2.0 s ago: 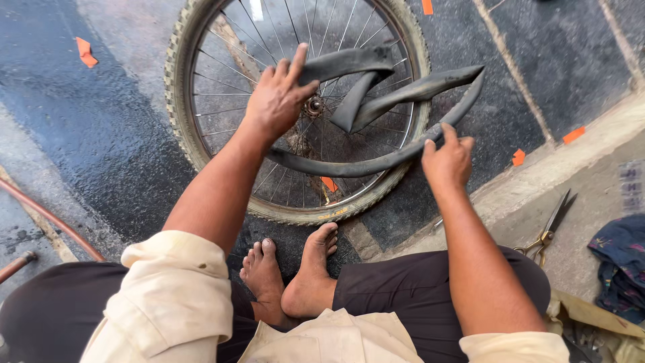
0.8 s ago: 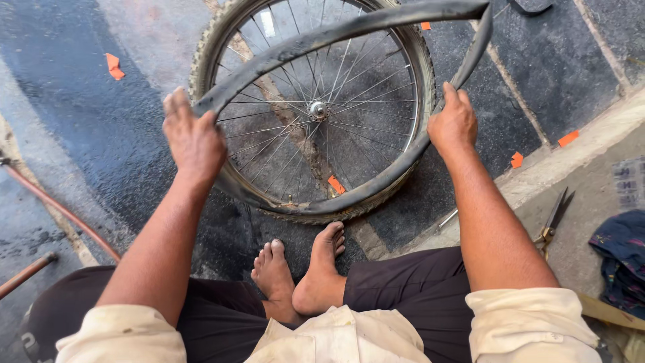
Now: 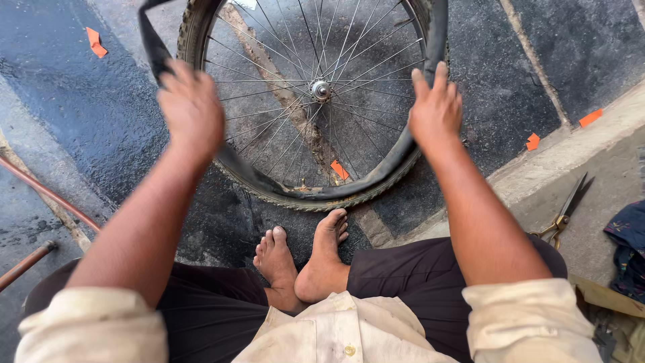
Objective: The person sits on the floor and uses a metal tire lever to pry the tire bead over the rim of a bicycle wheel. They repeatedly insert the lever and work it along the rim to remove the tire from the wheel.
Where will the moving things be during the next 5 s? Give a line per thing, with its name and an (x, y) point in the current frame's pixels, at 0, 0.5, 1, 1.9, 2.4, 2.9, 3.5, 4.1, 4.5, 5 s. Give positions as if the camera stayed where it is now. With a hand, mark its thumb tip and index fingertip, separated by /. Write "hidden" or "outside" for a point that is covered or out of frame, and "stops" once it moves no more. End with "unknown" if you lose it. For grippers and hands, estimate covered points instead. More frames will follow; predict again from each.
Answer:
black rubber inner tube: (407, 143) (423, 131) (429, 128) (411, 130) (415, 122) (403, 118) (410, 116) (412, 118) (416, 116) (419, 116)
left hand: (210, 109)/(188, 82) (285, 204)/(293, 178) (284, 206)/(289, 188) (278, 206)/(288, 195) (285, 205)/(287, 202) (296, 215)/(294, 206) (299, 220)/(286, 204) (299, 224)/(290, 203) (299, 223)/(287, 203) (302, 226)/(298, 203)
right hand: (421, 104)/(418, 69) (355, 194)/(354, 191) (357, 212)/(355, 188) (363, 207)/(355, 192) (356, 199)/(356, 197) (357, 200)/(361, 186) (335, 214)/(334, 197) (333, 215)/(331, 198) (332, 214)/(331, 198) (326, 218)/(326, 203)

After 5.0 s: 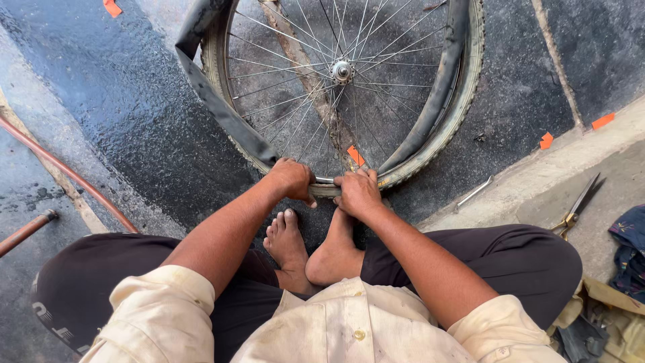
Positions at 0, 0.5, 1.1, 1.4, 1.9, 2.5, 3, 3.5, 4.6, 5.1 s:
black rubber inner tube: (436, 103) (437, 103) (437, 100) (439, 98) (437, 89) (438, 93) (439, 99) (425, 104) (432, 95) (431, 98)
spoked bicycle wheel with tire: (342, 71) (338, 71) (340, 68) (341, 68) (349, 55) (348, 57) (351, 54) (348, 57) stops
metal tire lever: (474, 192) (474, 192) (474, 192) (474, 192) (474, 192) (474, 192) (474, 192) (474, 192) (345, 175) (343, 185)
left hand: (313, 209)/(309, 185) (322, 198)/(318, 197) (320, 189)/(321, 183) (320, 189)/(321, 183) (322, 179)/(322, 177) (326, 182)/(325, 178) (326, 179)/(329, 170) (329, 180)/(328, 174) (324, 189)/(325, 185) (325, 190)/(323, 189)
right hand: (336, 201)/(337, 187) (337, 200)/(339, 198) (334, 193)/(335, 191) (333, 193)/(335, 189) (335, 184)/(339, 178) (333, 187)/(339, 183) (338, 181)/(341, 181) (453, 145)/(470, 145) (359, 172)/(360, 173) (347, 198)/(347, 186)

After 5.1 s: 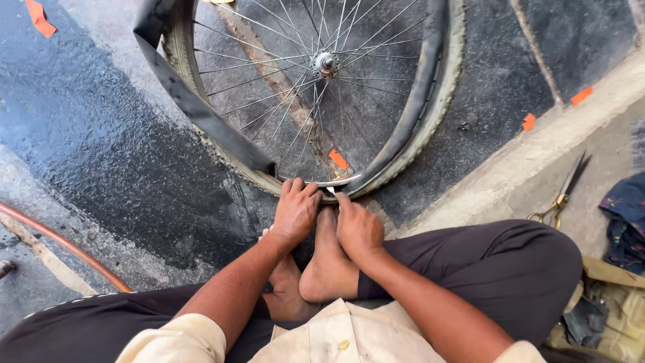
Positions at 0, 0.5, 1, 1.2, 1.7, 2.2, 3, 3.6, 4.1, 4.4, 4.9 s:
black rubber inner tube: (418, 99) (414, 99) (415, 97) (416, 97) (418, 92) (415, 83) (408, 83) (409, 82) (409, 79) (404, 82) (402, 84)
spoked bicycle wheel with tire: (326, 64) (323, 62) (321, 61) (320, 63) (319, 58) (316, 58) (310, 66) (313, 71) (311, 69) (307, 69) (305, 68)
metal tire lever: (336, 196) (332, 192) (332, 189) (328, 191) (328, 188) (327, 185) stops
left hand: (317, 202)/(315, 201) (319, 208)/(317, 199) (319, 196)/(318, 194) (317, 192)/(315, 193) (316, 192)/(315, 185) (317, 196)/(313, 186) (312, 194)/(306, 180) stops
right hand: (340, 208)/(339, 195) (334, 211)/(334, 191) (335, 196)/(335, 196) (333, 193)/(333, 195) (335, 192)/(335, 193) (335, 196)/(332, 190) (331, 189)/(328, 180) stops

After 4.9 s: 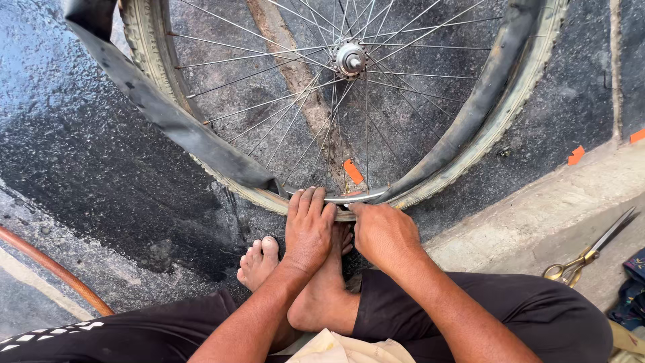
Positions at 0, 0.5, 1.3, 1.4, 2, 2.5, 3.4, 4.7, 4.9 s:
black rubber inner tube: (478, 106) (476, 105) (474, 102) (475, 104) (478, 99) (486, 104) (467, 124) (473, 106) (470, 117)
metal tire lever: (349, 207) (349, 207) (346, 202) (346, 205) (351, 202) (360, 205) (463, 228) stops
left hand: (333, 219)/(328, 205) (336, 219)/(330, 204) (334, 216)/(332, 207) (335, 217)/(331, 208) (335, 215)/(335, 205) (339, 216)/(341, 204) (350, 229)/(349, 209) (332, 200)/(329, 197) (326, 198)/(328, 191)
right hand: (359, 223)/(355, 211) (361, 223)/(359, 214) (358, 212)/(356, 208) (360, 214)/(357, 209) (359, 217)/(357, 205) (367, 222)/(367, 210) (504, 170)/(514, 167) (417, 194)/(408, 187) (357, 220)/(358, 213)

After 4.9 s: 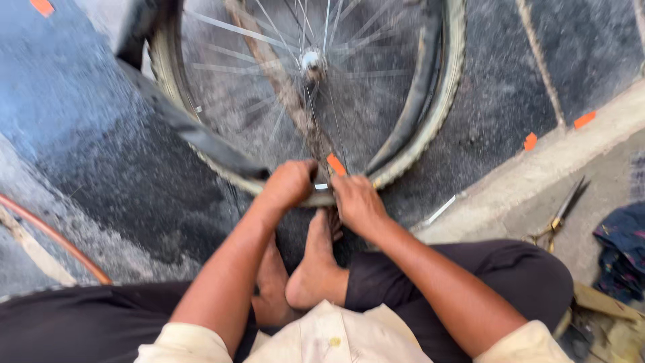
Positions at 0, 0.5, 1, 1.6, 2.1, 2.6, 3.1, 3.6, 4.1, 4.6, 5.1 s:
left hand: (312, 181)/(314, 176) (306, 177)/(309, 172) (305, 178)/(309, 173) (304, 175)/(307, 171) (304, 176)/(307, 171) (304, 176)/(308, 170) (304, 176)/(308, 170) (334, 157)/(349, 136) (331, 156)/(362, 132) stops
right hand: (336, 191)/(337, 185) (329, 208)/(329, 199) (332, 191)/(332, 184) (321, 172)/(325, 168) (323, 180)/(322, 172) (324, 185)/(322, 180) (323, 188)/(328, 184) (327, 209)/(327, 188) (327, 211)/(324, 197) (324, 206)/(329, 203) (326, 205)/(326, 198)

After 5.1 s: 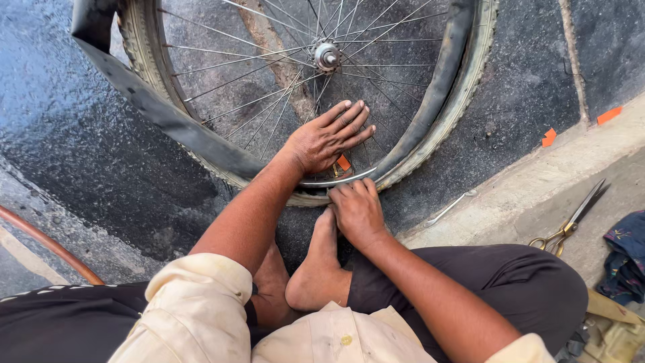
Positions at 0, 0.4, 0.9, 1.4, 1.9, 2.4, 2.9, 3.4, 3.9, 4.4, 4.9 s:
black rubber inner tube: (437, 96) (438, 95) (442, 95) (440, 95) (440, 87) (442, 90) (444, 87) (439, 92) (436, 91) (435, 92) (442, 82)
spoked bicycle wheel with tire: (326, 56) (327, 57) (328, 58) (325, 53) (331, 58) (329, 65) (335, 67) (327, 67) (332, 65) (329, 63) (330, 47)
left hand: (339, 150)/(376, 125) (338, 153)/(375, 126) (343, 154)/(375, 128) (311, 175)/(309, 178) (310, 186)/(307, 182) (306, 189)/(304, 184) (313, 200)/(309, 188) (323, 213)/(316, 204) (322, 206)/(319, 201) (319, 194)/(317, 196) (314, 194)/(310, 178)
right hand: (334, 205)/(334, 197) (330, 208)/(332, 195) (335, 208)/(334, 201) (334, 207)/(338, 207) (331, 202)/(334, 200) (330, 205)/(333, 203) (331, 207)/(333, 201) (330, 203)/(332, 200) (331, 201)/(331, 196) (332, 197)/(333, 198) (326, 194)/(327, 189)

